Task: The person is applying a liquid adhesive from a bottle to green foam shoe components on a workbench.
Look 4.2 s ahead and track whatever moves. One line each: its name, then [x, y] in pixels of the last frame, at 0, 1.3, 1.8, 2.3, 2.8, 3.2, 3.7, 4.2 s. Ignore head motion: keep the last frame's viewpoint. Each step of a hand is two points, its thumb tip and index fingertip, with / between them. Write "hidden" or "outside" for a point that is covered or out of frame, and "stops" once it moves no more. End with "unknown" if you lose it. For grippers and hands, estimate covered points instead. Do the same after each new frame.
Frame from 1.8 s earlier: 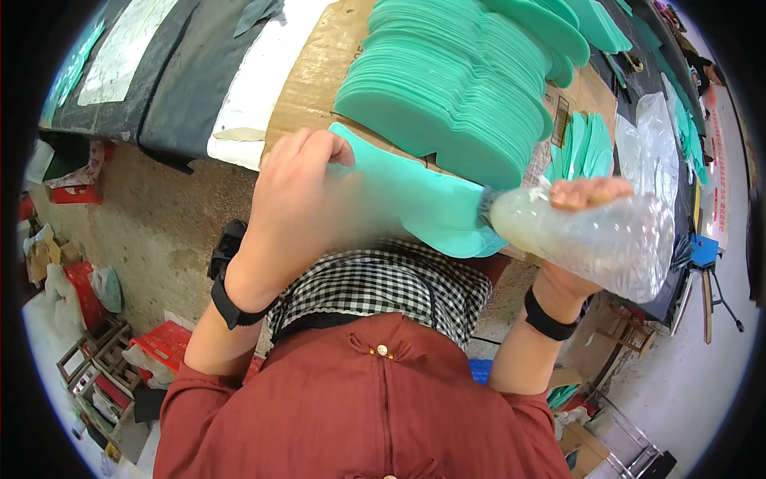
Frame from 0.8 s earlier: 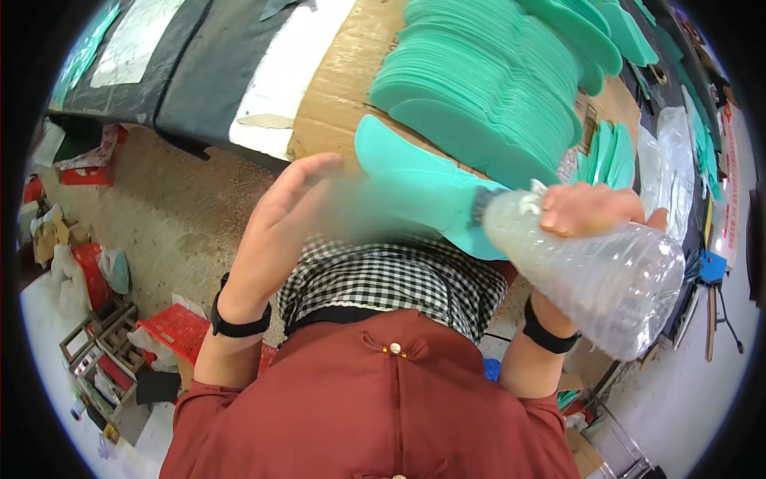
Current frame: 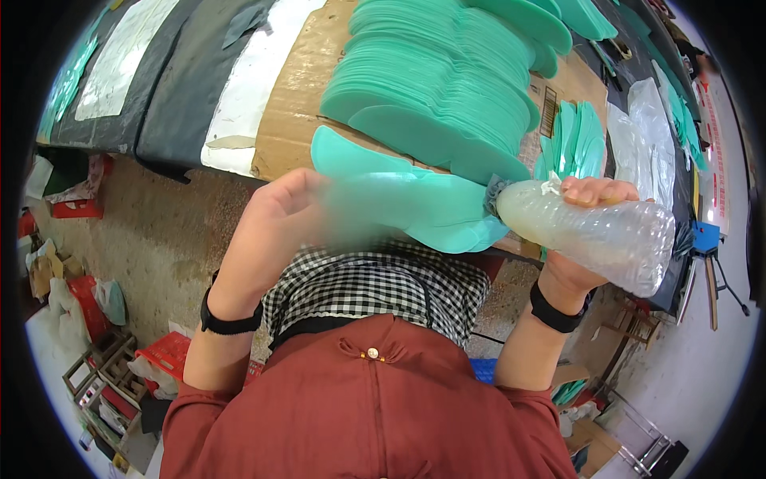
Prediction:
clear plastic glue bottle: [586, 231] [595, 252] [582, 286] [473, 177] [405, 176] [431, 149] [546, 231] [580, 272]
left hand: [336, 205]/[338, 192] [294, 218]/[303, 202] [324, 153]/[346, 147] [297, 173]/[321, 160] [269, 192]/[285, 178] [299, 206]/[316, 186] [319, 202]/[342, 182] [317, 191]/[341, 178]
right hand: [653, 229]/[607, 200] [657, 237]/[624, 233] [656, 250]/[613, 274] [525, 31]/[429, 115] outside/[361, 110] outside/[390, 72] [648, 137]/[555, 186] [662, 220]/[599, 244]

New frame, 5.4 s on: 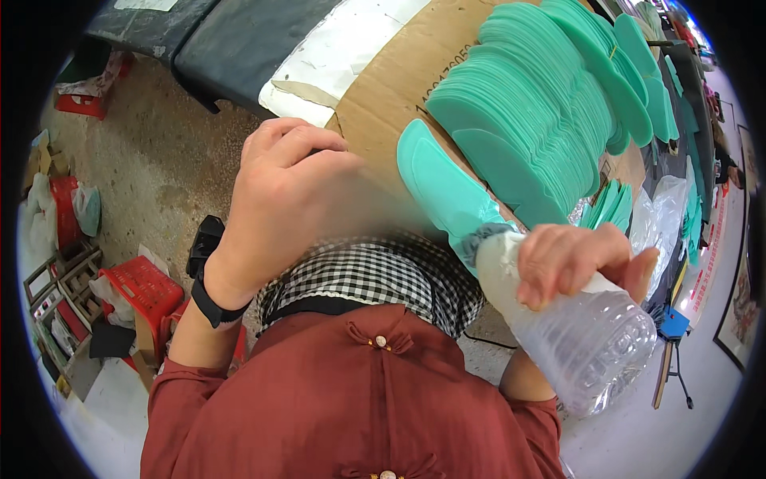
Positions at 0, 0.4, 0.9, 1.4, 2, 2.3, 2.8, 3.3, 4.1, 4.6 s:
clear plastic glue bottle: [569, 321] [565, 344] [588, 297] [554, 255] [588, 342] [586, 318] [588, 332] [603, 328] [581, 268] [569, 274]
green foam shoe piece: [509, 180] [509, 180] [509, 180] [509, 180] [509, 180] [509, 180] [515, 186] [468, 204] [454, 198] [454, 198]
left hand: [324, 172]/[349, 162] [360, 167]/[388, 162] [346, 159]/[366, 152] [352, 149]/[379, 134] [457, 147]/[479, 127] [462, 151]/[477, 121] [466, 152]/[491, 127] [396, 160]/[418, 164] [315, 170]/[347, 159] [314, 177]/[337, 165]
right hand: [665, 242]/[577, 302] [653, 322]/[567, 346] [666, 261]/[617, 263] [623, 138]/[553, 137] [644, 327]/[614, 323] [644, 272]/[613, 282] [634, 322]/[626, 335] [665, 322]/[653, 329] [672, 167]/[584, 226] [663, 178]/[569, 268]

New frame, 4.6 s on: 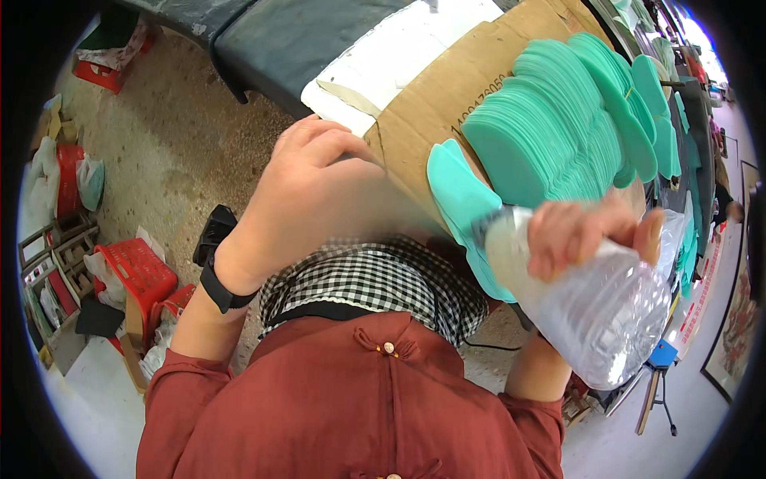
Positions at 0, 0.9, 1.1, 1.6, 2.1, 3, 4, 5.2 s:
clear plastic glue bottle: [580, 293] [589, 346] [575, 332] [596, 224] [602, 315] [582, 286] [577, 285] [583, 338]
green foam shoe piece: [515, 177] [515, 177] [515, 177] [515, 177] [515, 177] [515, 177] [467, 210] [476, 223]
left hand: [347, 182]/[372, 173] [395, 192]/[425, 184] [388, 187]/[417, 181] [388, 194]/[401, 178] [418, 159]/[440, 140] [418, 154]/[439, 136] [436, 163]/[443, 150] [415, 154]/[431, 167]
right hand: [665, 217]/[580, 288] [656, 321]/[608, 331] [663, 285]/[586, 306] [655, 146]/[607, 152] [663, 297]/[626, 298] [671, 176]/[601, 147] [638, 234]/[600, 219] [653, 310]/[603, 313]

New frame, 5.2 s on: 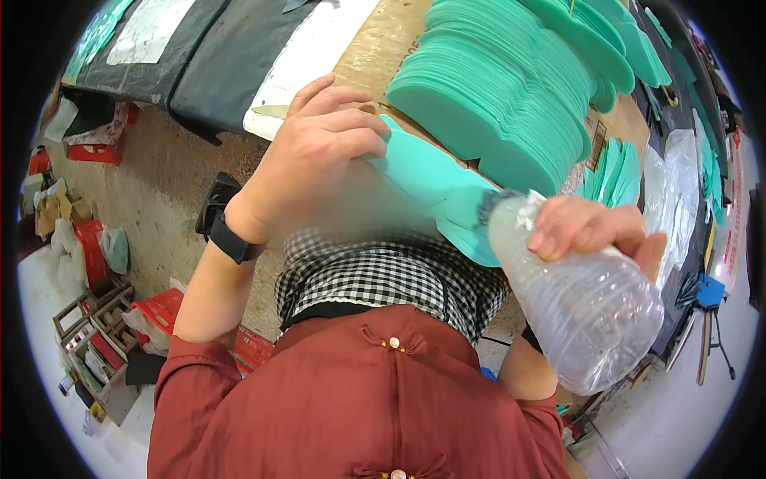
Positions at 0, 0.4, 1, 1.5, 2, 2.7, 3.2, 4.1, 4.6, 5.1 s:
clear plastic glue bottle: [574, 287] [559, 226] [510, 215] [580, 223] [579, 186] [532, 236] [382, 44] [617, 269] [599, 194] [603, 247]
green foam shoe piece: [476, 144] [476, 144] [476, 144] [476, 144] [476, 144] [476, 144] [476, 144] [476, 144] [435, 112] [444, 128]
left hand: [352, 141]/[370, 148] [285, 152]/[308, 142] [288, 165]/[300, 154] [330, 172]/[353, 157] [348, 157]/[369, 148] [282, 152]/[300, 135] [274, 142]/[288, 130] [330, 107]/[348, 83] [318, 73]/[333, 45] [307, 81]/[315, 70]
right hand: [664, 233]/[589, 249] [633, 108]/[562, 177] [587, 63]/[474, 158] [661, 141]/[601, 181] [659, 144]/[596, 125] [560, 91]/[496, 141] [340, 57]/outside [682, 213]/[633, 219] [658, 161]/[608, 150] [656, 210]/[610, 186]

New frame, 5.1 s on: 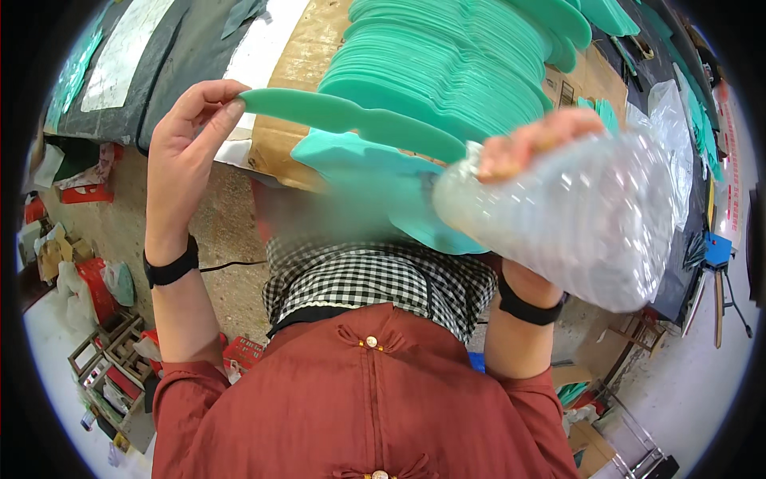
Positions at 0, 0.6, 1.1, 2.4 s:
clear plastic glue bottle: [563, 216] [612, 267] [504, 167] [481, 153]
green foam shoe piece: [361, 121] [355, 165] [375, 197] [370, 189]
left hand: [234, 106]/[242, 94] [229, 127]/[245, 118] [323, 143]/[323, 119] [306, 205]/[323, 179]
right hand: [624, 160]/[557, 142] [672, 250]/[658, 244] [594, 86]/[485, 92] outside/[447, 83]

